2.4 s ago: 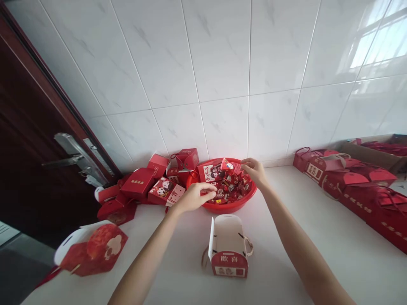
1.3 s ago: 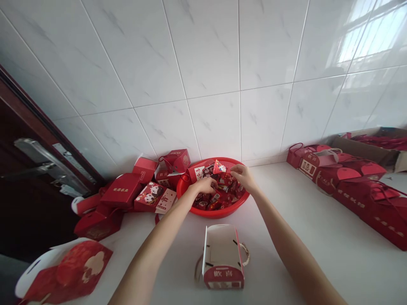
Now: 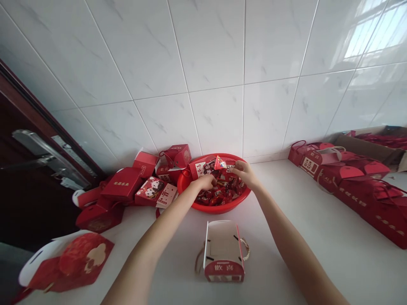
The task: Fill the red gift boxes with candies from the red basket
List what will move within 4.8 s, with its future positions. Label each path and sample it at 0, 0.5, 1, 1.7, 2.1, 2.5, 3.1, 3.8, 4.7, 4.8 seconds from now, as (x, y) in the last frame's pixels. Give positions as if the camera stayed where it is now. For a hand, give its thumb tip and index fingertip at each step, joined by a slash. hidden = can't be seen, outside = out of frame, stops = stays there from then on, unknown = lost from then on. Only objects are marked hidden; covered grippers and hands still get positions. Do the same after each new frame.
left hand: (211, 189)/(215, 189) (214, 189)/(216, 187) (219, 173)/(218, 171) (226, 172)/(225, 169) (213, 186)/(214, 185) (216, 183)/(220, 175) (220, 169)/(223, 163) (220, 186)/(221, 188) (215, 193)/(220, 190) (212, 190)/(217, 187)

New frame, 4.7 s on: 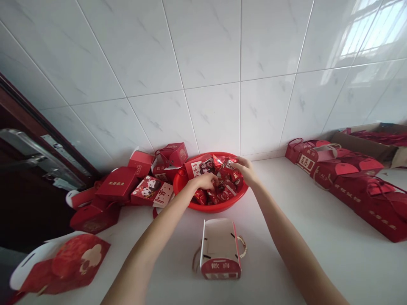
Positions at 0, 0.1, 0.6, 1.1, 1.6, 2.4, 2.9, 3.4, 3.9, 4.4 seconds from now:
red gift box with rope handles and white label: (221, 253) (221, 253) (221, 253) (221, 253) (221, 253) (223, 256) (222, 253) (225, 258) (225, 257) (221, 241)
handful of red wrapped candies: (231, 166) (231, 166) (231, 166) (233, 165) (216, 217) (214, 268) (214, 268) (214, 268) hidden hidden
left hand: (213, 192)/(217, 189) (210, 189)/(214, 185) (210, 175)/(215, 178) (215, 170)/(217, 169) (199, 197)/(199, 186) (212, 236)/(222, 233) (206, 240)/(215, 235) (218, 275)/(224, 229) (226, 284)/(229, 262) (215, 247)/(211, 244)
right hand: (228, 162)/(229, 163) (227, 163)/(229, 163) (227, 163)/(229, 162) (230, 163)/(229, 160) (215, 211)/(209, 205) (228, 230)/(228, 236) (235, 229)/(230, 228) (234, 240)/(222, 231) (233, 246)/(218, 240) (233, 221)/(225, 213)

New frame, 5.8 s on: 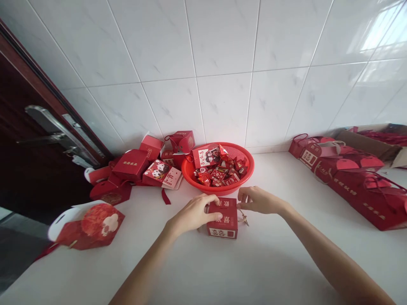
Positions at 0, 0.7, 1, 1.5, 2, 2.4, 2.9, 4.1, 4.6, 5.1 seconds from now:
red gift box with rope handles and white label: (223, 219) (225, 219) (229, 214) (247, 211) (255, 204) (268, 207) (359, 199) hidden (376, 201) (376, 201)
left hand: (222, 215)/(220, 207) (225, 215)/(228, 199) (232, 184)/(235, 172) (256, 184)/(257, 168) (251, 188)/(246, 171) (259, 196)/(255, 196) (245, 221)/(249, 212) (227, 221)/(232, 220) (226, 223)/(231, 223) (208, 212)/(214, 211)
right hand: (238, 206)/(240, 203) (234, 201)/(234, 201) (234, 193)/(234, 195) (238, 184)/(246, 187) (248, 172)/(256, 179) (253, 179)/(261, 185) (353, 176)/(354, 182) unknown

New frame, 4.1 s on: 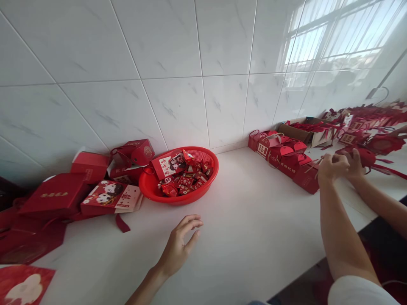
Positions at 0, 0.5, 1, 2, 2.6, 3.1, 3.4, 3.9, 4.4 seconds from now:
plain red gift box with rounded flaps and gold lettering: (55, 197) (55, 197) (55, 197) (21, 187) (177, 232) (187, 231) (187, 235) (189, 238) (193, 237)
left hand: (198, 230)/(204, 226) (197, 232)/(203, 230) (176, 227)/(183, 224) (54, 188)/(1, 184) (161, 260)/(163, 204) (174, 218)/(181, 205) (175, 216)/(182, 209) (178, 246)/(182, 210) (186, 265)/(182, 211)

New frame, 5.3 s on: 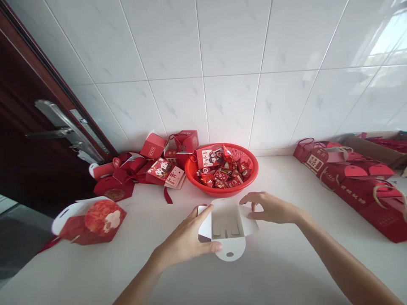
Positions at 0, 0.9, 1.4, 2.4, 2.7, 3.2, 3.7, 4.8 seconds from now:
handful of red wrapped candies: hidden (235, 166) (230, 163) (238, 160) (241, 159) stops
right hand: (249, 214)/(240, 208) (233, 163)/(233, 164) (229, 163)/(231, 163) (235, 156)/(239, 161) (237, 152)/(240, 159) (238, 151)/(240, 157) (237, 153)/(239, 156) (240, 150)/(241, 153)

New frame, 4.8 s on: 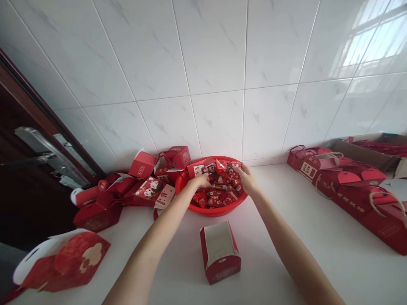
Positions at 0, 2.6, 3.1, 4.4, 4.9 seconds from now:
left hand: (210, 190)/(209, 187) (221, 179)/(222, 175) (221, 197)/(223, 194) (218, 190)/(224, 180) (218, 180)/(221, 166)

